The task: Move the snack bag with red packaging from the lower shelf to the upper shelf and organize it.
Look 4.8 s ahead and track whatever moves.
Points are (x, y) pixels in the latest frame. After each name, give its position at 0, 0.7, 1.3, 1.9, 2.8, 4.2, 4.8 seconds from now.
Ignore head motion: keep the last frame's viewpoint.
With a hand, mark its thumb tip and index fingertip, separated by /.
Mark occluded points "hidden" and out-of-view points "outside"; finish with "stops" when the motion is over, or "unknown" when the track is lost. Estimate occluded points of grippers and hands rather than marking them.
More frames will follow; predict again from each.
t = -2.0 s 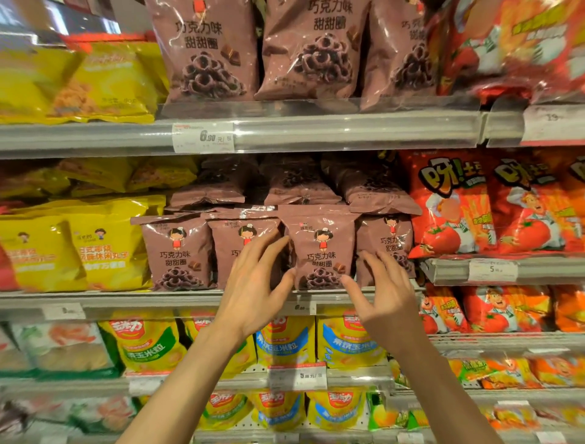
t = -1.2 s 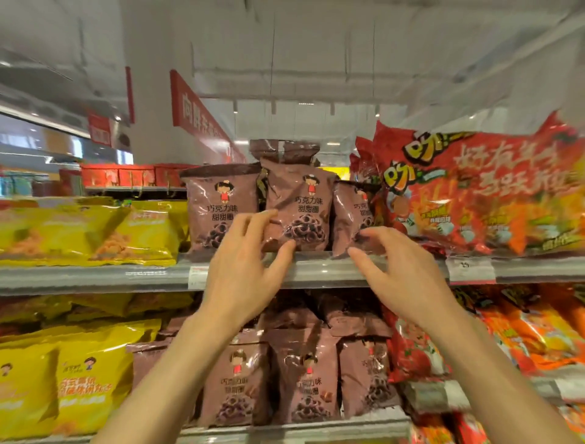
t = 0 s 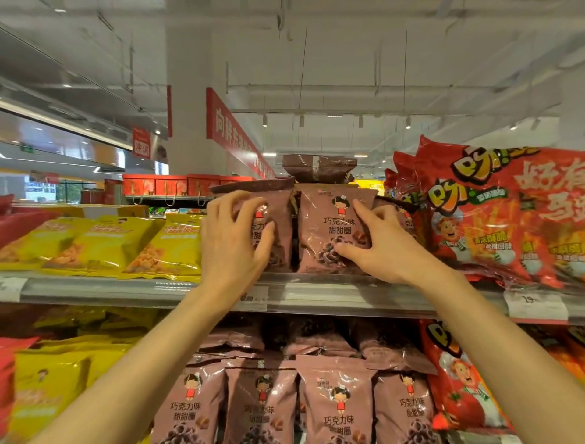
left hand: (270, 224)/(260, 199) (277, 222)/(267, 187) (314, 238)/(310, 201) (335, 244)/(332, 203) (273, 244)/(260, 206) outside outside
right hand: (335, 243)/(356, 199) (307, 223)/(322, 186) (375, 244)/(392, 213) (375, 241)/(389, 206) (331, 241)/(353, 204) outside (0, 430)/(29, 399)

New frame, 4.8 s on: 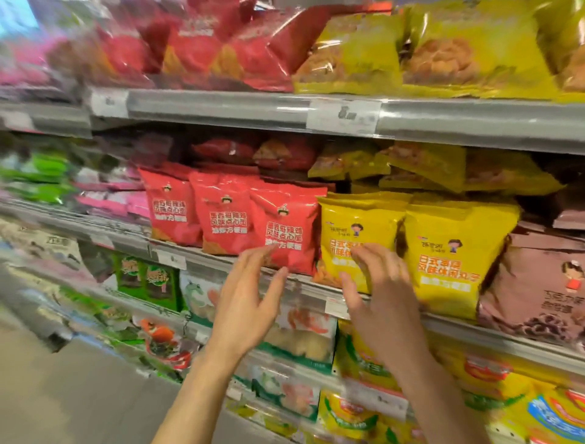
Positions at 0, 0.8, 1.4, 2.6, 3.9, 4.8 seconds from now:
left hand: (285, 269)/(279, 245) (253, 217)/(239, 179) (238, 209)/(239, 177) (192, 203)/(186, 176) (374, 241)/(373, 202) (222, 40)/(218, 19)
right hand: (344, 276)/(353, 251) (261, 221)/(273, 180) (253, 212)/(274, 178) (238, 198)/(261, 165) (421, 251)/(457, 219) (322, 33)/(339, 20)

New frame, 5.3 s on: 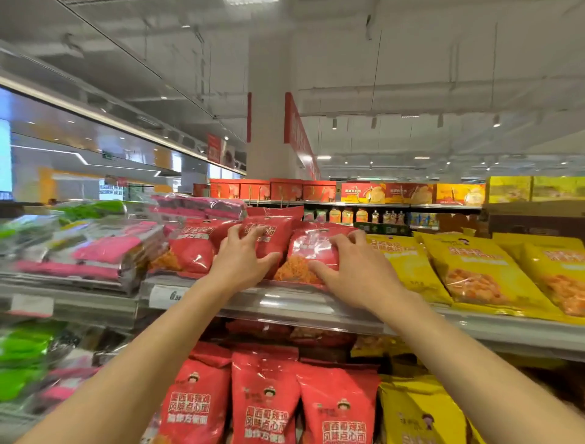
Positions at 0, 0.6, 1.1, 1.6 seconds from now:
left hand: (280, 253)/(263, 225) (270, 236)/(269, 215) (291, 237)/(285, 212) (407, 270)/(394, 245)
right hand: (308, 259)/(332, 238) (304, 241)/(323, 223) (343, 239)/(358, 218) (451, 267)/(462, 244)

